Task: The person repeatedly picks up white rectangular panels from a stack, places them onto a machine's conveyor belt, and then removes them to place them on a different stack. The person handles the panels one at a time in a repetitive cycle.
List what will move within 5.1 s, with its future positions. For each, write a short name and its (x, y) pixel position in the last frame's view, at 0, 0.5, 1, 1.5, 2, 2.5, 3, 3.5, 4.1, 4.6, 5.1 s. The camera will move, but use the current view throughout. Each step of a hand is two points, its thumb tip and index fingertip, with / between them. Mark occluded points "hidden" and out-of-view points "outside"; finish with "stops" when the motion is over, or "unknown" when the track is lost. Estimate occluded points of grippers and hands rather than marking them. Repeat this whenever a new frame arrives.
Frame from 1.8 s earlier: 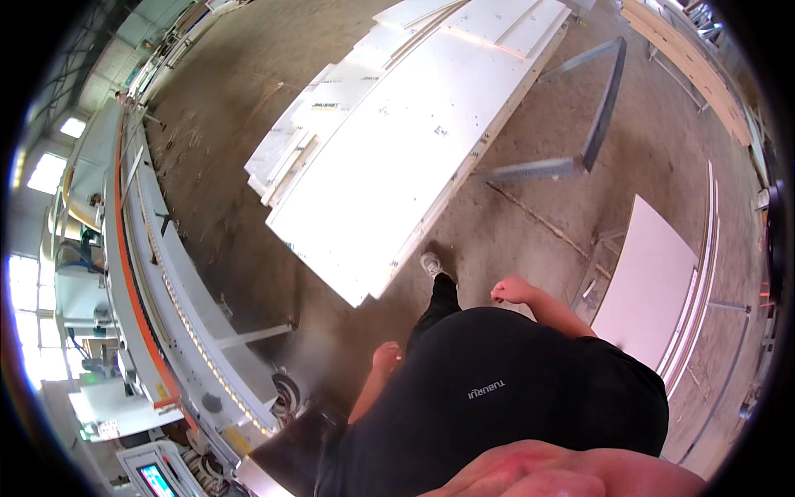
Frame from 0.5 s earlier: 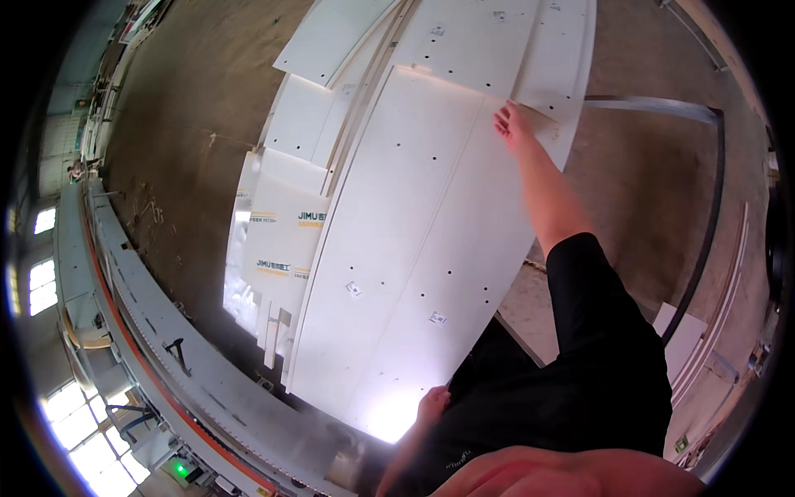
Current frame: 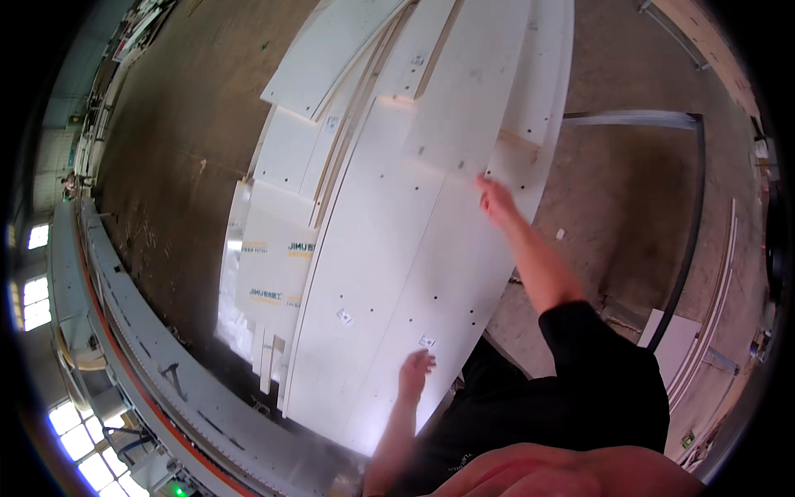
white drilled panel: (472, 75) (457, 245) (430, 417) outside outside outside outside outside outside outside outside
left hand: (426, 357)/(427, 351) (385, 375)/(395, 369) (414, 469)/(401, 469) outside outside outside outside outside outside outside outside
right hand: (478, 176)/(476, 186) (482, 271)/(476, 283) (469, 326)/(467, 325) (428, 387)/(416, 379) (368, 422)/(366, 414) (360, 442)/(360, 432) (355, 475)/(355, 470) (335, 491)/(340, 490) (317, 482)/(321, 479) (295, 478)/(299, 471) (397, 495)/(410, 491)

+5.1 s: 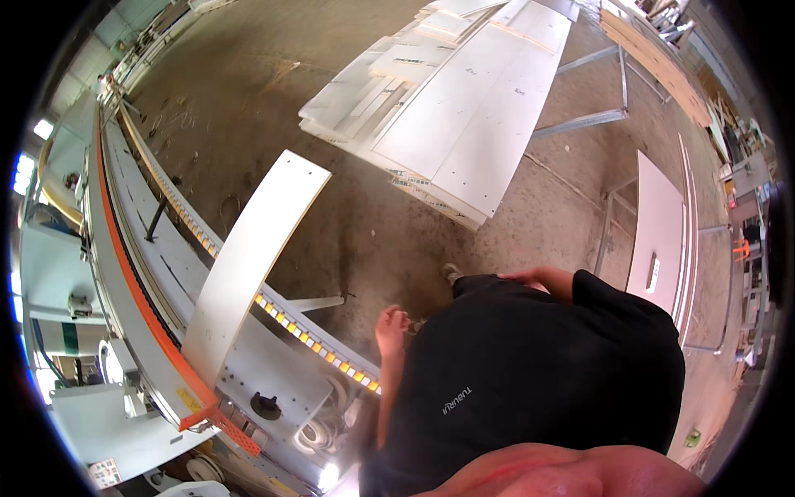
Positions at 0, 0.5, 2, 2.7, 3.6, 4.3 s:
white drilled panel: (543, 25) (543, 25) (543, 25) (541, 28) (549, 32) (543, 71)
left hand: (397, 311)/(399, 306) (451, 295)/(448, 292) (517, 147)/(513, 151) (534, 139)/(528, 145) (524, 87)/(520, 92) (534, 153)/(521, 152)
right hand: (499, 275)/(506, 293) (539, 279)/(535, 288) (540, 77)/(543, 77) (540, 55)/(544, 51) (543, 83)/(538, 89) (550, 94)/(545, 98)

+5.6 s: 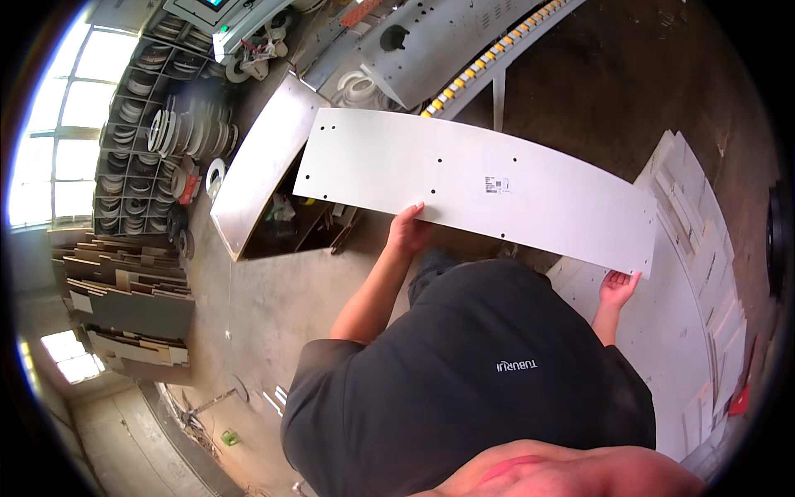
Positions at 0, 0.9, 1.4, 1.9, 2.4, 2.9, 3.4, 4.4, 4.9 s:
white drilled panel: (478, 180) (428, 117) (438, 119) (445, 117) (426, 112) (446, 131) (444, 132) (434, 122) (439, 128)
long-nozzle air gun with hose: hidden (252, 51) (252, 56) (245, 83) (254, 109) (380, 186) (302, 171) (285, 123) (370, 192)
left hand: (419, 204)/(430, 198) (296, 75)/(299, 76) (268, 56)/(265, 62) (250, 89)/(244, 91) (254, 121)/(247, 120) (386, 200)/(381, 189) (306, 182)/(302, 181) (296, 137)/(295, 146) (356, 209)/(361, 202)
right hand: (640, 272)/(630, 264) (541, 264)/(532, 261) (550, 259)/(538, 261) (566, 283)/(559, 280) (553, 267)/(555, 269) (555, 267)/(545, 262) (553, 260)/(546, 256) (566, 247)/(563, 250) (561, 261)/(552, 265)

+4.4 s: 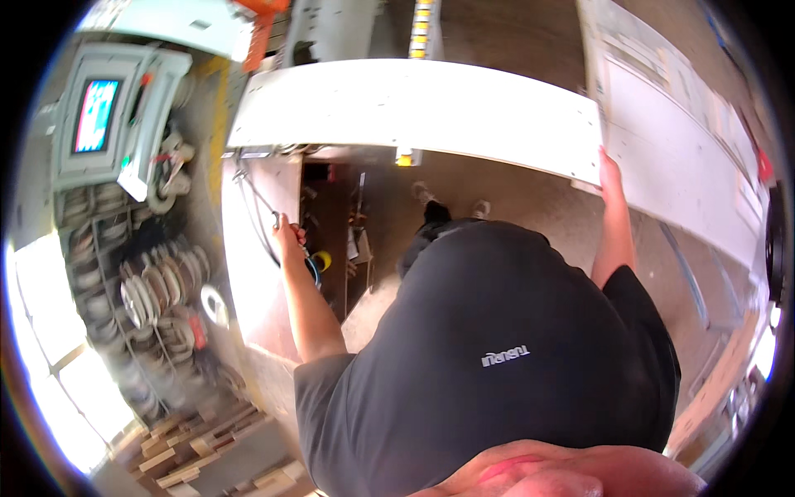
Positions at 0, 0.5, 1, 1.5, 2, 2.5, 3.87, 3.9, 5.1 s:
white drilled panel: (422, 106) (427, 113) (391, 103) (389, 68) (406, 18) hidden hidden hidden hidden
long-nozzle air gun with hose: (266, 206) (421, 213) (294, 137) (297, 93) (307, 29) (294, 99) (591, 128) (595, 132) (391, 141)
left hand: (282, 213)/(287, 223) (403, 239)/(401, 230) (338, 149)/(330, 142) (342, 113)/(338, 107) (341, 50)/(339, 49) (269, 120)/(281, 105) (556, 128)/(543, 109) (557, 129)/(544, 111) (376, 165)/(369, 146)
right hand: (598, 146)/(592, 150) (598, 160)/(588, 168) (595, 156)/(592, 169) (582, 113)/(588, 134) (585, 55)/(590, 78) (574, 88)/(575, 94) (547, 241)/(540, 243) (547, 241)/(540, 243) (574, 133)/(560, 149)

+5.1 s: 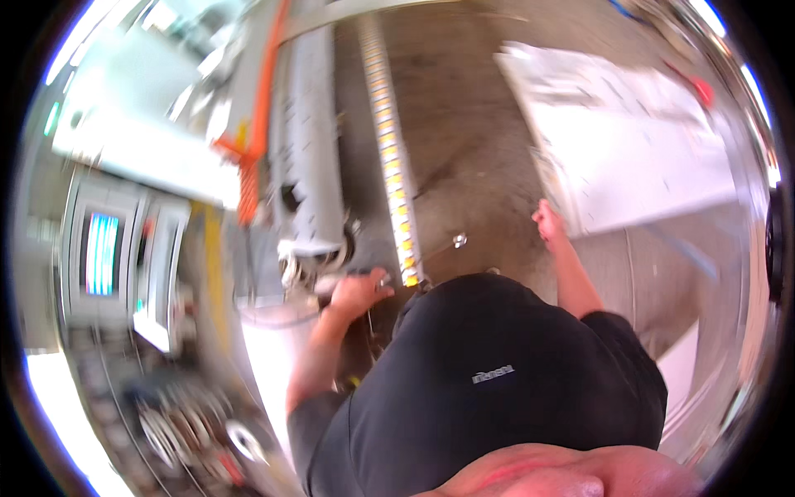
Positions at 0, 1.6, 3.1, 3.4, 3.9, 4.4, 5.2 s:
narrow white strips: hidden hidden (705, 133) (705, 133) (705, 133) (705, 133) (690, 123)
white drilled panel: hidden hidden (710, 149) (710, 149) (705, 149) (701, 144) (684, 143)
left hand: (391, 292)/(378, 277) (351, 201)/(349, 199) (648, 196)/(644, 188) stops
right hand: (543, 201)/(536, 219) (554, 313)/(550, 321) (679, 208)/(677, 213) (689, 170)/(688, 173) (692, 156)/(693, 157) (685, 153)/(686, 155) (645, 152)/(640, 150)

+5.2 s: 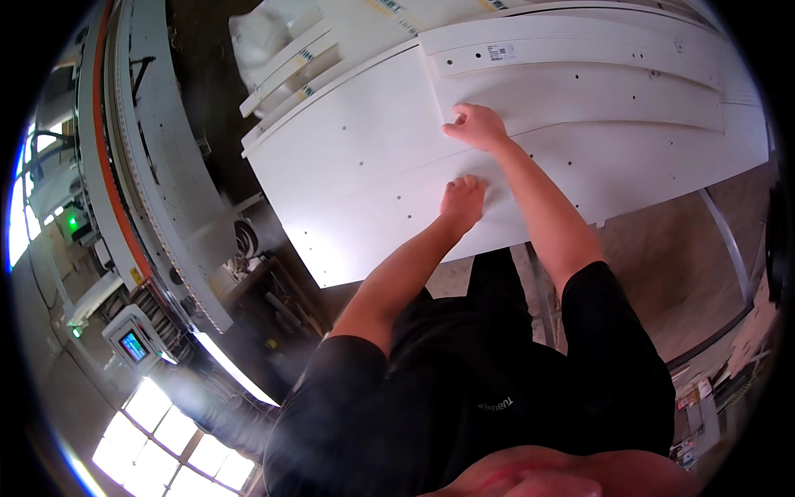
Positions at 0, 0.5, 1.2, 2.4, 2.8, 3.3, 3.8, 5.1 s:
narrow white strips: (584, 52) (320, 194) (312, 261) (371, 449) (376, 475) (417, 479) (463, 458) (426, 447)
white drilled panel: (584, 97) (412, 183) (401, 220) stops
left hand: (477, 207)/(476, 190) (359, 284)/(360, 282) (309, 244)/(299, 209) (399, 336)/(412, 337) (403, 390)/(406, 386) (438, 423)/(442, 416) (385, 361)/(383, 356) (278, 316)/(283, 312)
right hand: (450, 129)/(456, 114) (333, 216)/(344, 197) (403, 315)/(413, 305) (370, 398)/(389, 391) (356, 420)/(373, 425) (382, 431)/(391, 431) (430, 429)/(440, 433) (318, 280)/(328, 268)

